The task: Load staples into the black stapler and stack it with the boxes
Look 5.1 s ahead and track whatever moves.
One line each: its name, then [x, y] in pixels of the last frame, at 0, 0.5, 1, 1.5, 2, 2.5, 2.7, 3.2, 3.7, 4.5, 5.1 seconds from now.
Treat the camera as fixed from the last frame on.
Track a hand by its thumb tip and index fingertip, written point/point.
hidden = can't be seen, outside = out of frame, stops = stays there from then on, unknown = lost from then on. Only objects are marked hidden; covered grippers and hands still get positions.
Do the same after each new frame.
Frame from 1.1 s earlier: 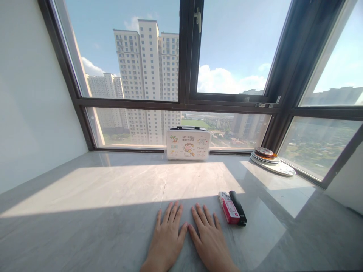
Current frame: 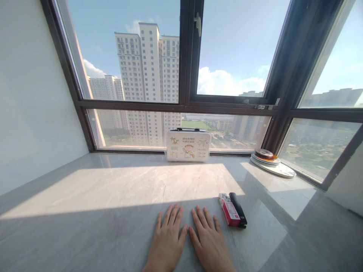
black stapler: [238, 209] [238, 209] [238, 209] [238, 209] [238, 209] [238, 209] [238, 209] [238, 209] [235, 210] [201, 227] [200, 228]
pink-edged staple box: [231, 212] [231, 212] [231, 212] [231, 212] [231, 212] [231, 212] [231, 212] [231, 212] [228, 213] [170, 220] [135, 229]
small white printed box: [223, 198] [223, 198] [223, 198] [223, 198] [223, 198] [223, 198] [223, 198] [223, 198] [221, 199] [178, 205] [178, 205]

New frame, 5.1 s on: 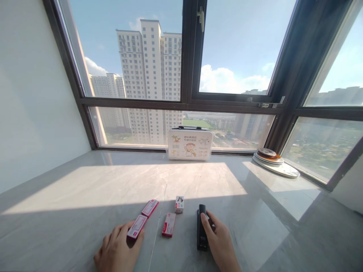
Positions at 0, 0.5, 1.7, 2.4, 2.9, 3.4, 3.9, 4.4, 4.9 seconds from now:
black stapler: [202, 227] [202, 227] [206, 222] [202, 220] [203, 221] [208, 220] [204, 222] [204, 222] [202, 219]
red and white staple box: [169, 224] [169, 212] [189, 241] [193, 241] [189, 241] [183, 241] [183, 240] [188, 239] [191, 238]
left hand: [138, 228]/[135, 222] [177, 219]/[176, 205] [185, 255]/[184, 240] [177, 254]/[181, 235] [177, 253]/[181, 235] [177, 253]/[182, 233] [178, 250]/[180, 233] [181, 234]/[179, 247] [183, 230]/[184, 234]
right hand: [204, 215]/[201, 213] [201, 222]/[205, 211] [234, 216]/[230, 224] [199, 224]/[198, 222] [191, 223]/[189, 228] [180, 222]/[181, 226] [191, 244]/[186, 245] [197, 232]/[205, 251] [209, 212]/[210, 209]

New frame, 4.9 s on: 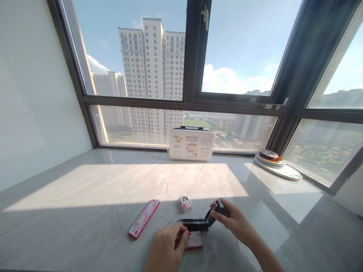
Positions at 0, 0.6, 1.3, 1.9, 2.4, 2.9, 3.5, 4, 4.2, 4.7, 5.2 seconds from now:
black stapler: [204, 221] [196, 219] [197, 219] [205, 213] [191, 218] [157, 216] stops
red and white staple box: [193, 240] [194, 243] [145, 223] [174, 226] hidden hidden hidden hidden hidden [143, 225] [143, 225]
pink-edged staple box: [151, 208] [151, 208] [153, 206] [170, 208] [173, 204] [143, 202] [143, 200] [142, 201] [142, 200] [142, 204] [142, 204]
small white printed box: [185, 203] [185, 203] [185, 203] [185, 203] [182, 206] [151, 205] stops
left hand: [186, 231]/[186, 236] [198, 247]/[193, 241] [154, 223]/[147, 227] [179, 224]/[174, 204] [182, 218]/[185, 204] [147, 213]/[155, 203] [147, 211]/[153, 203] [146, 212]/[151, 204] [145, 211]/[150, 203] [184, 225]/[192, 218] [196, 228]/[196, 210]
right hand: [212, 214]/[213, 211] [195, 223]/[197, 218] [197, 221]/[200, 217] [203, 206]/[205, 208] [190, 216]/[187, 215] [154, 215]/[152, 211] [152, 215]/[151, 210] [151, 214]/[149, 211] [157, 211]/[156, 207] [204, 216]/[203, 205] unknown

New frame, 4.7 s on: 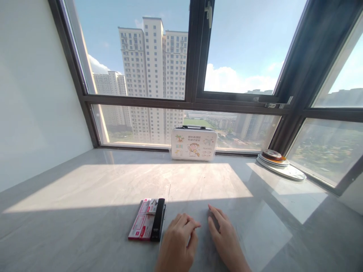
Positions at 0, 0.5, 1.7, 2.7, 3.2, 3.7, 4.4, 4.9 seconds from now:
black stapler: [158, 219] [158, 219] [158, 219] [158, 219] [159, 220] [197, 224] [205, 212] [205, 213]
red and white staple box: [147, 227] [147, 227] [147, 227] [147, 227] [147, 227] [147, 227] [147, 227] [166, 230]
left hand: [190, 228]/[198, 221] [202, 231]/[201, 212] stops

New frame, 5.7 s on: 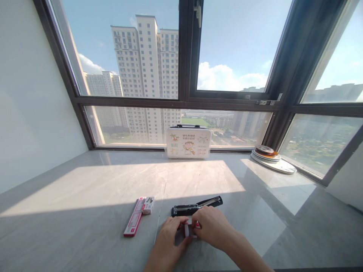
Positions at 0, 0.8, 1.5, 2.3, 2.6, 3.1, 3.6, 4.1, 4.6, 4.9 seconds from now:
red and white staple box: [192, 228] [195, 231] [198, 230] [193, 230] [192, 231] [194, 228] [200, 230] [194, 230] stops
left hand: [189, 237]/[190, 222] [187, 237]/[188, 214] [186, 238]/[188, 214] [189, 237]/[189, 229] [189, 237]/[190, 229] [188, 236]/[189, 229] [189, 230]/[189, 225] [179, 216]/[177, 206] [182, 223]/[182, 218] [181, 223]/[181, 218]
right hand: [200, 229]/[195, 230] [202, 229]/[199, 231] [214, 228]/[211, 226] [201, 229]/[196, 229] [198, 231]/[194, 230] [203, 228]/[200, 226] [209, 237]/[206, 230] [194, 228]/[190, 225] [186, 215]/[182, 215] [185, 216]/[182, 216]

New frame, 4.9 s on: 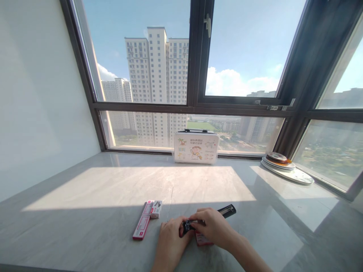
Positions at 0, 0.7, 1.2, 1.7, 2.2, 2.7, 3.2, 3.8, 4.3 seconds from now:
black stapler: [204, 220] [207, 220] [209, 221] [201, 222] [194, 221] [227, 229] [202, 231] stops
red and white staple box: [203, 240] [203, 240] [203, 240] [203, 240] [203, 240] [204, 237] [195, 241] [196, 247] [196, 247]
pink-edged staple box: [141, 227] [141, 227] [141, 227] [141, 227] [141, 227] [141, 227] [141, 227] [161, 242] [194, 237]
left hand: [190, 231]/[190, 225] [192, 231]/[190, 226] [191, 232]/[190, 225] [191, 233]/[190, 227] [187, 231]/[188, 226] [198, 252]/[209, 229] [193, 258]/[193, 221] [160, 252]/[162, 238] [189, 236]/[189, 216]
right hand: [194, 223]/[191, 223] [202, 228]/[200, 227] [231, 215]/[227, 214] [202, 213]/[206, 213] [198, 225]/[197, 221] [225, 218]/[221, 227] [206, 221]/[200, 214] [203, 227]/[205, 214] [203, 228]/[203, 218]

